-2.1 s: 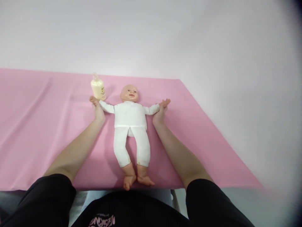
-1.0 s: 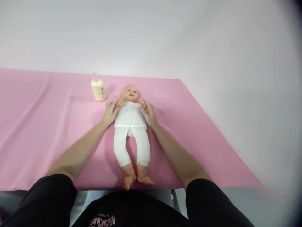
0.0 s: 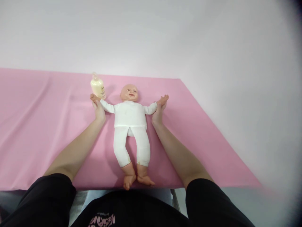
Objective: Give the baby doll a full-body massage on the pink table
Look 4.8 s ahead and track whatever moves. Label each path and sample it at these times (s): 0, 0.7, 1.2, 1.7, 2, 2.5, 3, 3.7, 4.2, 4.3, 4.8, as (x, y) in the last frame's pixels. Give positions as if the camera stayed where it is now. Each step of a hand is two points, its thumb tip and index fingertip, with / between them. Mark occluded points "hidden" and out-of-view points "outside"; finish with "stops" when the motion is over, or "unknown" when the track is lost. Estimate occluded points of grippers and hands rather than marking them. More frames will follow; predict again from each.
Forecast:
left hand: (97, 99)/(94, 96) (121, 109)/(123, 103) (120, 108)/(122, 102) (98, 99)/(96, 95) (97, 99)/(94, 96) (120, 108)/(121, 101) (119, 107)/(118, 99) (95, 100)/(96, 98) (118, 106)/(117, 98) (121, 109)/(122, 102) (117, 105)/(116, 97)
right hand: (159, 104)/(168, 96) (138, 111)/(136, 103) (140, 110)/(139, 101) (161, 104)/(166, 96) (161, 104)/(167, 97) (140, 110)/(139, 101) (142, 108)/(143, 98) (163, 105)/(166, 100) (143, 108)/(145, 98) (141, 111)/(139, 102) (144, 108)/(146, 97)

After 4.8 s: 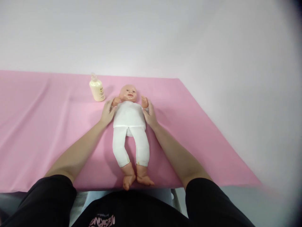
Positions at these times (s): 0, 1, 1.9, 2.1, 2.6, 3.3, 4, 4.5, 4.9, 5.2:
right hand: (143, 108)/(145, 97) (151, 104)/(156, 95) (155, 104)/(161, 96) (158, 105)/(164, 99) (152, 104)/(158, 95) (143, 108)/(145, 98) (157, 105)/(163, 97) (141, 112)/(136, 105) (145, 107)/(147, 97) (157, 105)/(161, 99)

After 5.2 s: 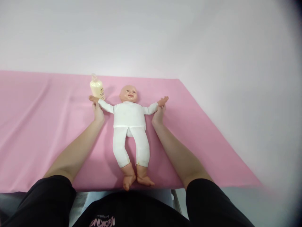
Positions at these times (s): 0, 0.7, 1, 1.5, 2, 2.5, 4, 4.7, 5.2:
left hand: (97, 101)/(98, 100) (111, 104)/(110, 97) (120, 110)/(122, 103) (119, 110)/(122, 103) (119, 110)/(122, 103) (119, 110)/(122, 103) (118, 107)/(118, 101) (109, 103)/(107, 97) (99, 101)/(98, 98)
right hand: (157, 106)/(162, 99) (148, 107)/(151, 96) (142, 112)/(137, 105) (142, 113)/(136, 104) (142, 113)/(136, 105) (142, 113)/(137, 104) (142, 110)/(140, 102) (148, 106)/(152, 96) (157, 107)/(162, 99)

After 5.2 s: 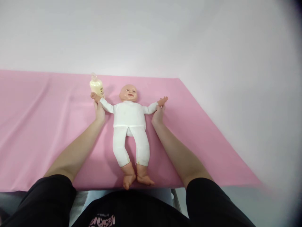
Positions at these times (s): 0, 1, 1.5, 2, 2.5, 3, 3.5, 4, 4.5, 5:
left hand: (99, 100)/(98, 98) (120, 108)/(122, 102) (103, 100)/(102, 96) (99, 100)/(99, 98) (114, 105)/(113, 97) (119, 108)/(120, 102) (104, 100)/(103, 96) (97, 101)/(99, 99) (109, 102)/(108, 96) (120, 108)/(122, 102)
right hand: (157, 106)/(162, 99) (142, 113)/(137, 104) (152, 105)/(157, 95) (156, 105)/(161, 97) (145, 108)/(145, 99) (142, 111)/(138, 103) (151, 104)/(154, 94) (156, 105)/(161, 98) (147, 106)/(149, 97) (142, 112)/(137, 103)

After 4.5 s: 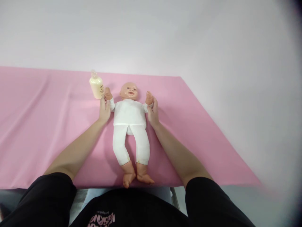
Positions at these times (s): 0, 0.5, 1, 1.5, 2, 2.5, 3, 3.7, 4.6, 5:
left hand: (109, 100)/(108, 93) (121, 107)/(122, 100) (108, 99)/(107, 95) (96, 98)/(102, 96) (105, 98)/(105, 94) (120, 107)/(122, 100) (115, 103)/(115, 96) (97, 99)/(98, 98) (120, 107)/(122, 100) (111, 101)/(111, 95)
right hand: (147, 105)/(150, 95) (142, 110)/(137, 102) (148, 104)/(152, 95) (158, 106)/(162, 98) (149, 104)/(152, 94) (143, 111)/(137, 103) (144, 108)/(144, 98) (159, 106)/(164, 98) (142, 110)/(138, 101) (146, 105)/(149, 96)

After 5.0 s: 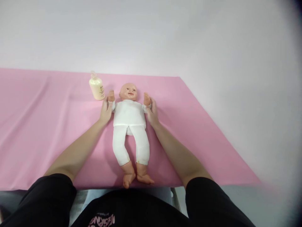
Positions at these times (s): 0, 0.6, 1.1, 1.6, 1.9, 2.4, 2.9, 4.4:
right hand: (146, 105)/(148, 97) (159, 106)/(163, 99) (150, 105)/(154, 95) (143, 111)/(138, 102) (142, 111)/(139, 102) (143, 111)/(138, 102) (142, 111)/(138, 102) (158, 105)/(164, 97)

